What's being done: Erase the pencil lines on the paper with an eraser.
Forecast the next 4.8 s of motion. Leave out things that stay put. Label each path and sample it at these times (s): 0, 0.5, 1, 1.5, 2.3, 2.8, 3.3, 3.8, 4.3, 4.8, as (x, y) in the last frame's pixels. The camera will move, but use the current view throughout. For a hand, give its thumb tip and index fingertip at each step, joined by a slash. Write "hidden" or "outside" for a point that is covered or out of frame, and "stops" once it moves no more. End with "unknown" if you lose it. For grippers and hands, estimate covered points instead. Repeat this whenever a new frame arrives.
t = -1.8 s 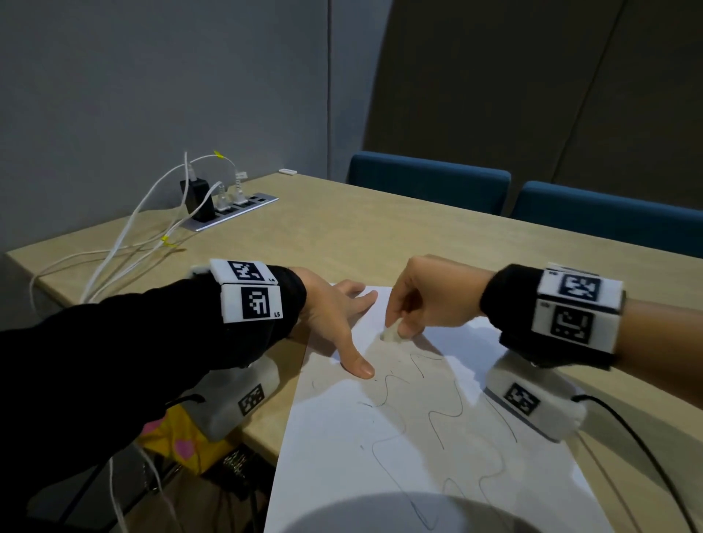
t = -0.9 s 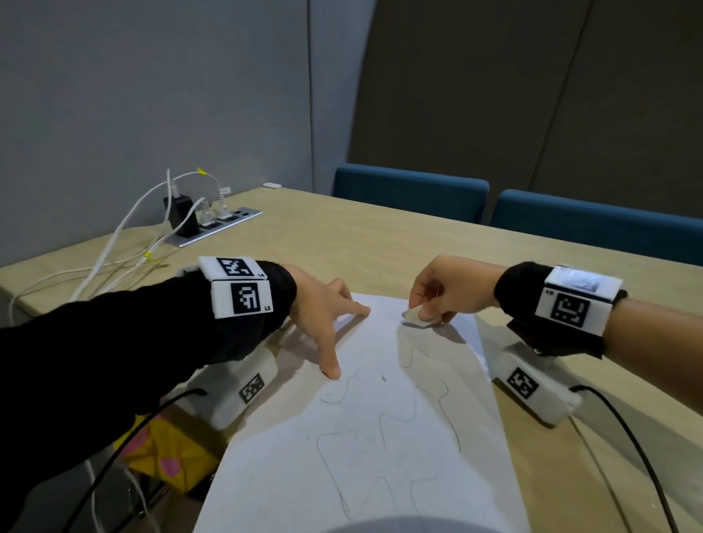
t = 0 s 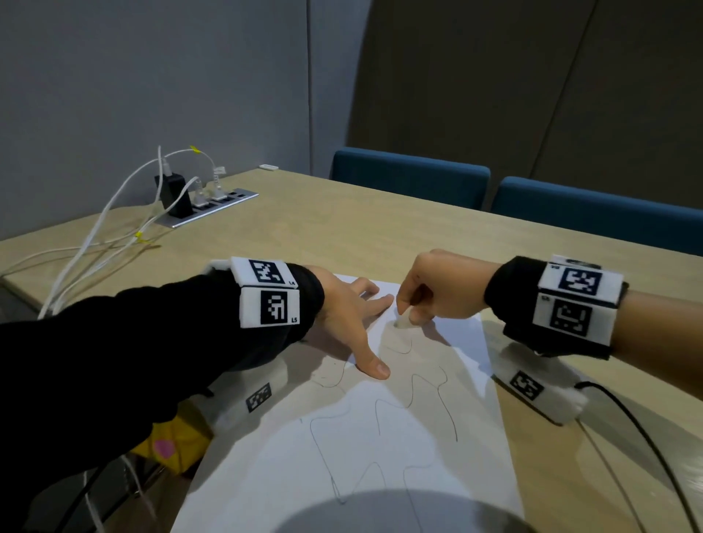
small white eraser: (403, 320) (413, 327) (419, 336) (422, 346) (417, 314) (413, 301) (411, 302) (417, 301) (415, 320) (417, 309)
white paper sheet with pencil lines: (373, 407) (373, 408) (373, 407) (373, 409) (375, 408) (389, 382) (390, 382) (396, 383) (397, 380) (405, 382)
left hand: (388, 375)/(391, 291) (387, 372)/(390, 291) (387, 370)/(389, 290) (387, 372)/(388, 293) (389, 367)/(386, 293) (397, 349)/(395, 281) (398, 346)/(387, 279) (394, 355)/(386, 278) (399, 360)/(401, 283) (406, 362)/(404, 284)
right hand: (404, 315)/(396, 316) (414, 324)/(409, 327) (419, 335)/(413, 338) (423, 345)/(416, 349) (420, 309)/(410, 310) (415, 296)/(407, 294) (412, 300)/(405, 298) (417, 303)/(413, 299) (417, 318)/(413, 317) (419, 306)/(415, 304)

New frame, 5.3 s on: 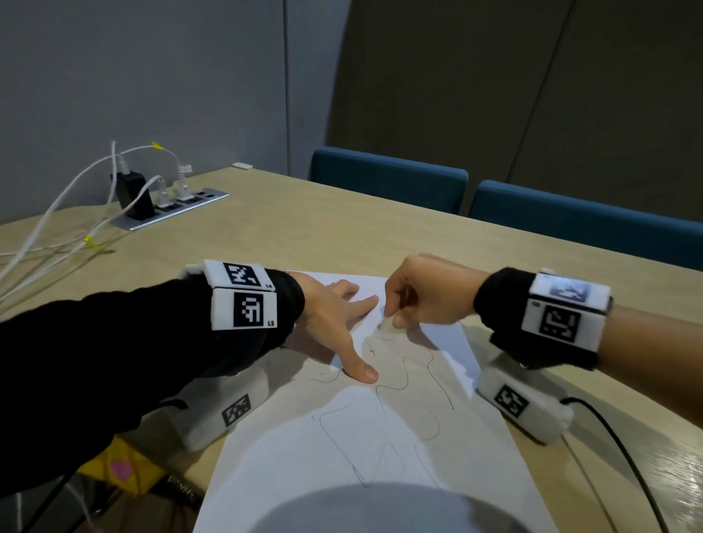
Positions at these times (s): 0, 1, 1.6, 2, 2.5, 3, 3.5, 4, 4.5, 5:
small white eraser: (388, 324) (389, 318) (395, 294) (381, 327) (393, 338) (396, 341) (388, 323) (381, 326) (376, 329) (380, 343)
left hand: (375, 378)/(377, 292) (377, 377)/(375, 290) (353, 365)/(354, 293) (368, 371)/(363, 287) (368, 369)/(363, 286) (369, 375)/(366, 291) (370, 373)/(365, 288) (369, 375)/(370, 290) (365, 385)/(363, 292) (368, 380)/(360, 295)
right hand: (389, 317)/(383, 317) (390, 310)/(388, 310) (400, 297)/(394, 288) (378, 327)/(370, 325) (396, 333)/(382, 337) (395, 336)/(384, 337) (389, 320)/(379, 322) (379, 325)/(373, 324) (374, 326)/(372, 322) (381, 341)/(378, 342)

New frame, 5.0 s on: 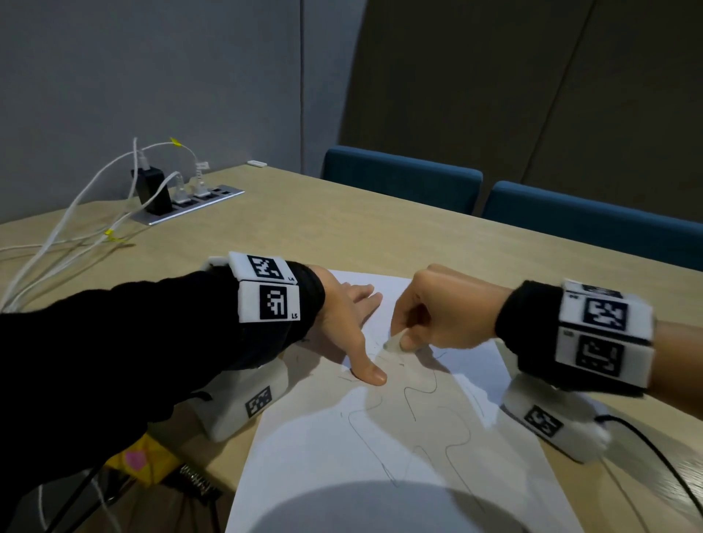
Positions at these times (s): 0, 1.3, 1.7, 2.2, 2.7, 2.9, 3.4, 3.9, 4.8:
small white eraser: (395, 342) (401, 349) (401, 351) (405, 303) (395, 323) (400, 339) (390, 327) (396, 337) (425, 341)
right hand: (396, 339)/(393, 341) (401, 341)/(398, 351) (402, 339)/(392, 347) (408, 302)/(404, 300) (394, 320)/(387, 320) (400, 329)/(392, 335) (393, 316)/(383, 318) (400, 330)/(389, 329) (423, 332)/(412, 332)

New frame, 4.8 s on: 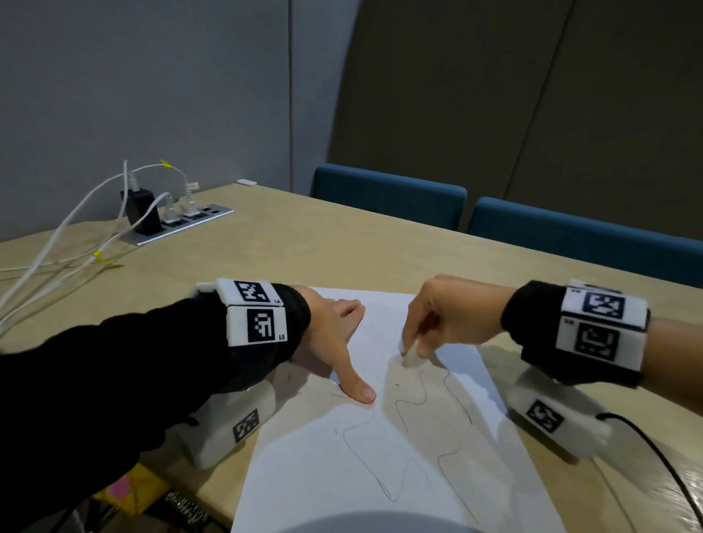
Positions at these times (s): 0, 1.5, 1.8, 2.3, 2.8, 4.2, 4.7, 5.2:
small white eraser: (412, 356) (361, 358) (366, 375) (358, 352) (360, 359) (384, 376) (370, 369) (360, 353)
left hand: (371, 399)/(358, 303) (334, 383)/(338, 299) (335, 382)/(339, 299) (344, 409)/(363, 316) (345, 410)/(359, 313) (338, 412)/(353, 315) stops
right hand: (410, 348)/(399, 347) (360, 352)/(355, 349) (367, 367)/(358, 368) (355, 347)/(349, 347) (360, 358)/(349, 360) (387, 369)/(369, 376) (371, 363)/(359, 364) (363, 345)/(349, 346)

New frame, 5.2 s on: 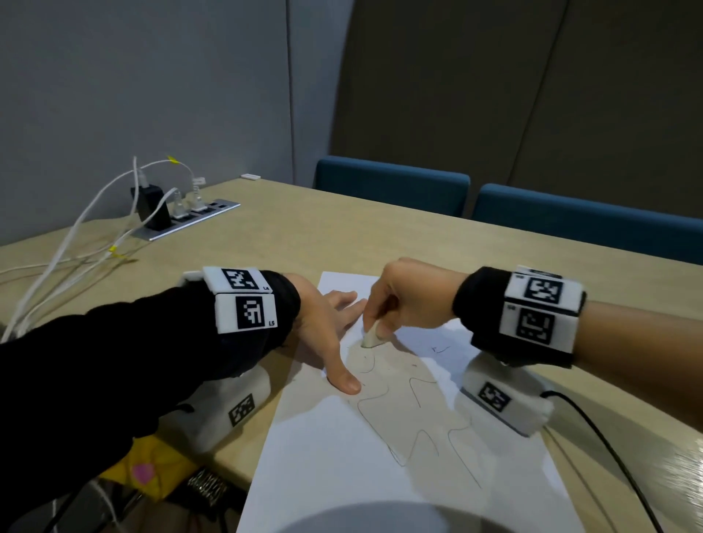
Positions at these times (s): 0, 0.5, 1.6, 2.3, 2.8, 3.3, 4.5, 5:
small white eraser: (372, 336) (382, 338) (373, 339) (372, 333) (377, 355) (375, 315) (367, 355) (371, 365)
white paper sheet with pencil lines: (401, 398) (429, 392) (429, 388) (430, 388) (430, 386) (428, 392) (418, 397) (421, 398)
left hand: (354, 395)/(367, 299) (369, 378)/(353, 295) (362, 394)/(355, 300) (361, 395)/(357, 299) (362, 394)/(355, 300) (360, 391)/(365, 297) (343, 390)/(349, 300) (341, 391)/(350, 299)
right hand: (375, 328)/(361, 329) (379, 334)/(373, 330) (378, 328)/(369, 343) (380, 320)/(370, 336) (379, 344)/(371, 353) (379, 312)/(370, 310) (369, 355)/(357, 360) (374, 361)/(358, 367)

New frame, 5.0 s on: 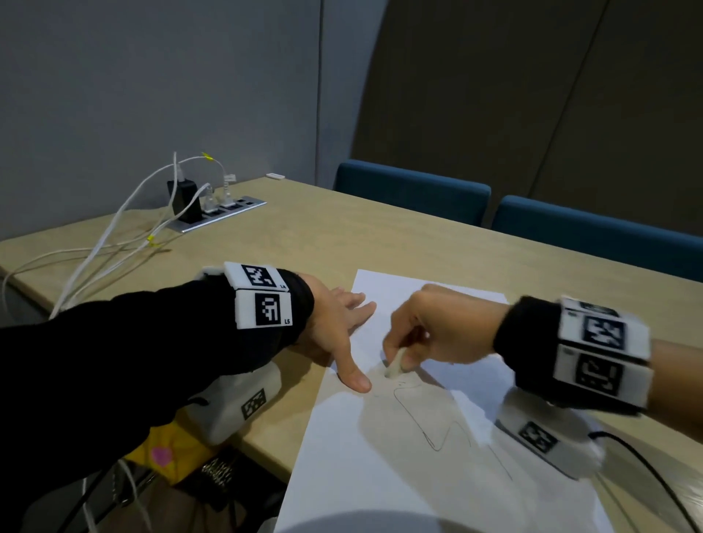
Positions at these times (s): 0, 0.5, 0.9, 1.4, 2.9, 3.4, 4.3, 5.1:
small white eraser: (395, 365) (406, 367) (385, 352) (394, 362) (400, 319) (406, 338) (410, 356) (419, 350)
white paper sheet with pencil lines: (442, 401) (441, 402) (442, 401) (442, 402) (440, 401) (439, 400) (446, 387) (444, 388)
left hand: (365, 388)/(374, 300) (364, 388)/(372, 299) (365, 389)/(374, 301) (366, 389)/(373, 301) (362, 385)/(372, 297) (367, 385)/(368, 297) (400, 394)/(396, 306) (396, 398)/(394, 307)
right hand: (399, 361)/(382, 366) (408, 364)/(394, 369) (393, 346)/(374, 350) (400, 356)/(383, 363) (402, 318)/(393, 313) (408, 339)/(397, 333) (407, 355)/(407, 350) (418, 345)/(412, 345)

